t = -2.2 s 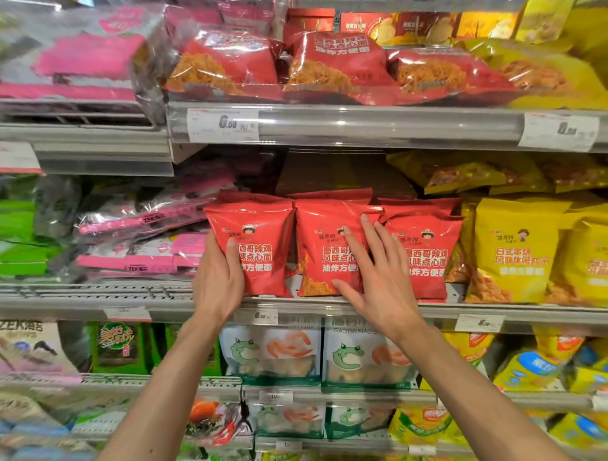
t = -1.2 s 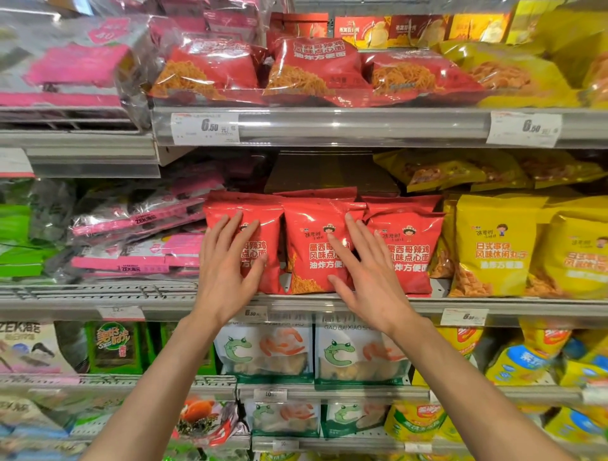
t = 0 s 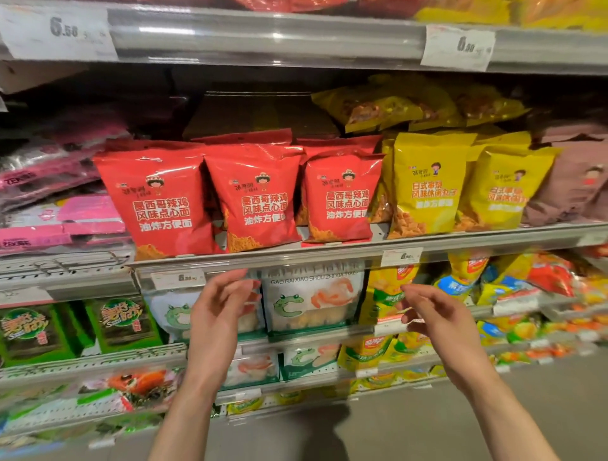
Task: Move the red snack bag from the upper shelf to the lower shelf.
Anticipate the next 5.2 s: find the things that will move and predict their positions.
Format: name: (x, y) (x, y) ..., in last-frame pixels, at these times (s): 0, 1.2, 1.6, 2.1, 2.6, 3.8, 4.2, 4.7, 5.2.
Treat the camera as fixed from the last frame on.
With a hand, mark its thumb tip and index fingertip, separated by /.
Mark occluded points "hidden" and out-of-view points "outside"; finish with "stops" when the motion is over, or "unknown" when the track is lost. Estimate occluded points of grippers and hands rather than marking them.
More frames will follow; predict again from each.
red tomato snack bag: (549, 274) (549, 274) (549, 274) (549, 274) (550, 268) (582, 282) (587, 291) outside outside
left hand: (245, 284)/(246, 274) (453, 267)/(456, 262) (490, 273)/(495, 269) (541, 276)/(518, 269) (543, 267)/(493, 264) (589, 279)/(571, 270) (589, 302)/(570, 282) outside outside
right hand: (409, 294)/(400, 291) (569, 271)/(566, 273) (594, 270)/(590, 272) (595, 273)/(594, 273) (561, 282)/(563, 263) outside (607, 288)/(606, 285) outside outside

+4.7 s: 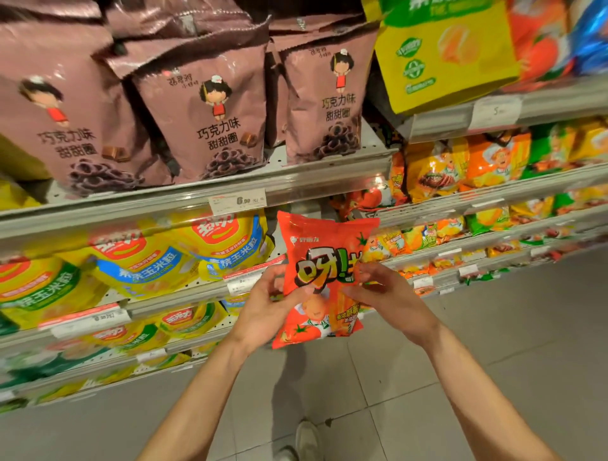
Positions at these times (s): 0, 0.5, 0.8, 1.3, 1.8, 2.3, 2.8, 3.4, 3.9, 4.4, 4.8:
red tomato snack bag: (321, 278) (374, 185) (472, 96) (582, 59) (592, 57) (580, 65) (588, 57) (560, 55) (498, 26) (448, 18) (456, 3)
yellow corn bag with green band: (445, 48) (445, 48) (445, 48) (445, 48) (444, 12) (442, 13) (449, 4) (446, 25) (365, 25) (361, 15) (358, 14)
left hand: (310, 290)/(300, 273) (362, 198)/(338, 172) (466, 95)/(425, 86) (443, 69)/(395, 65) (458, 39)/(399, 26) (457, 35)/(386, 12) (449, 11)/outside (453, 54)/(386, 19) (376, 52)/(285, 18) (369, 38)/outside (369, 39)/outside
right hand: (343, 290)/(347, 272) (419, 199)/(417, 171) (503, 113)/(500, 82) outside/(590, 38) outside/(590, 48) outside/(575, 54) outside/(585, 43) outside/(561, 38) outside outside (476, 21)/outside

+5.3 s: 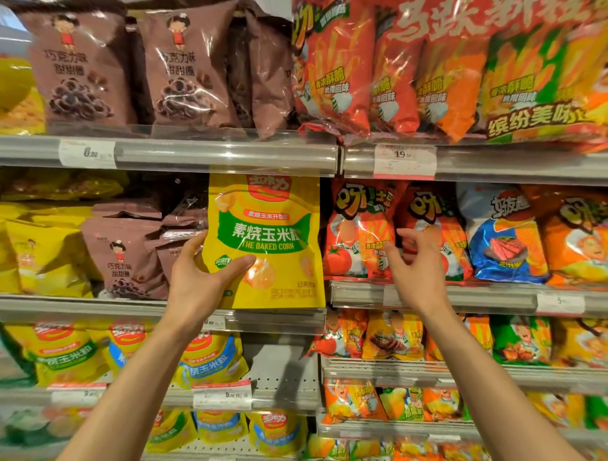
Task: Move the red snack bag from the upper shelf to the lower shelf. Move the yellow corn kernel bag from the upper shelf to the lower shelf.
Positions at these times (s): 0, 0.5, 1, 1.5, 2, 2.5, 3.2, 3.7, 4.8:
yellow corn bag with green band: (266, 240) (248, 268) (251, 327) (258, 345) (260, 355) (269, 355) (269, 356) (266, 359) (198, 372)
left hand: (251, 261)/(221, 232) (224, 309)/(195, 269) (228, 364)/(213, 340) (245, 363)/(225, 342) (248, 366)/(228, 359) (256, 360)/(245, 349) (256, 352)/(249, 355) (253, 366)/(247, 364) (175, 381)/(173, 379)
right hand: (386, 242)/(396, 231) (296, 280)/(297, 284) (289, 346)/(288, 343) (287, 355)/(302, 368) (282, 368)/(285, 367) (286, 360)/(290, 358) (282, 356)/(290, 357) (284, 368)/(290, 361) (220, 379)/(229, 372)

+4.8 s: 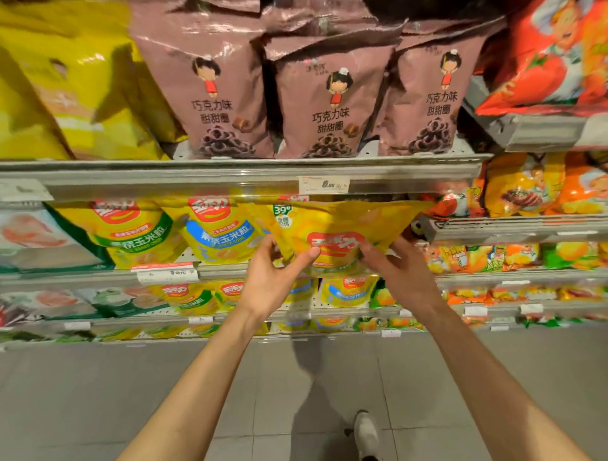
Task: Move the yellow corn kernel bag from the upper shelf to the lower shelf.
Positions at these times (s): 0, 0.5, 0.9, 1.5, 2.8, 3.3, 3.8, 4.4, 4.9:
yellow corn bag with green band: (333, 240) (200, 267) (199, 249) (212, 241) (268, 226) (266, 227) (246, 229) (145, 238) (147, 234)
yellow corn bag with blue band: (268, 223) (268, 223) (268, 223) (306, 223) (375, 215) (375, 217) stops
yellow corn bag with blue band: (219, 228) (219, 228) (219, 228) (219, 228) (219, 228) (219, 228) (219, 228) (219, 228) (249, 221)
left hand: (315, 249)/(295, 249) (187, 274)/(165, 251) (189, 259)/(165, 256) (207, 247)/(186, 241) (262, 232)/(239, 223) (261, 234)/(242, 223) (240, 235)/(220, 222) (135, 242)/(114, 234) (137, 238)/(117, 232)
right hand: (363, 244)/(362, 237) (235, 265)/(242, 271) (250, 254)/(250, 246) (288, 226)/(321, 197) (373, 215)/(398, 198) (375, 221)/(406, 201) (357, 244)/(352, 245) (247, 233)/(273, 213) (239, 223)/(252, 217)

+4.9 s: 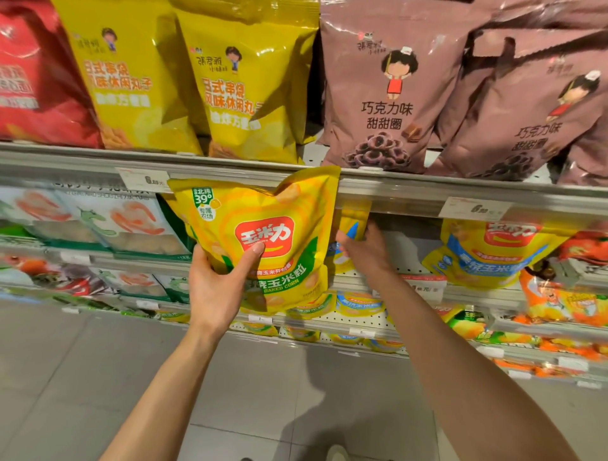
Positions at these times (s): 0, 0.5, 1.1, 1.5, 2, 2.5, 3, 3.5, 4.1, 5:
yellow corn bag with green band: (261, 240) (290, 241) (300, 247) (300, 260) (304, 235) (311, 240) (313, 236) (305, 237) (295, 235) (295, 235)
yellow corn bag with blue band: (350, 233) (398, 241) (405, 243) stops
left hand: (255, 245)/(229, 232) (295, 246)/(268, 234) (304, 251)/(276, 236) (291, 263)/(269, 241) (284, 250)/(261, 240) (282, 221)/(270, 221) (290, 208)/(275, 219) (279, 221)/(264, 221) (256, 246)/(246, 235) (502, 324)/(485, 295)
right hand: (336, 234)/(349, 227) (403, 240)/(416, 242) (424, 252)/(429, 243) (350, 290)/(361, 263) (322, 254)/(333, 240) (328, 228)/(334, 230) (328, 220)/(332, 229) (322, 244)/(330, 239) (360, 263)/(361, 258) outside

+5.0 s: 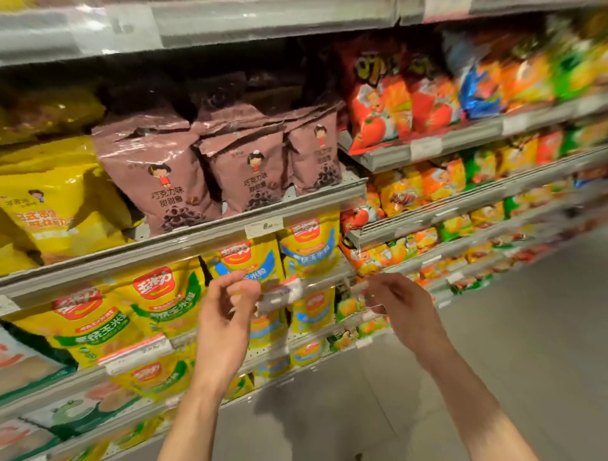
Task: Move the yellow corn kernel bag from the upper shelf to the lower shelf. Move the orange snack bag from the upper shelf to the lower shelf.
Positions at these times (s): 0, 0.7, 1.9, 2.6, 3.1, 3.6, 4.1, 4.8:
left hand: (256, 284)/(247, 274) (483, 184)/(467, 178) (592, 134)/(575, 137) outside outside outside outside outside
right hand: (372, 284)/(367, 285) (559, 197)/(552, 198) outside outside outside outside outside outside

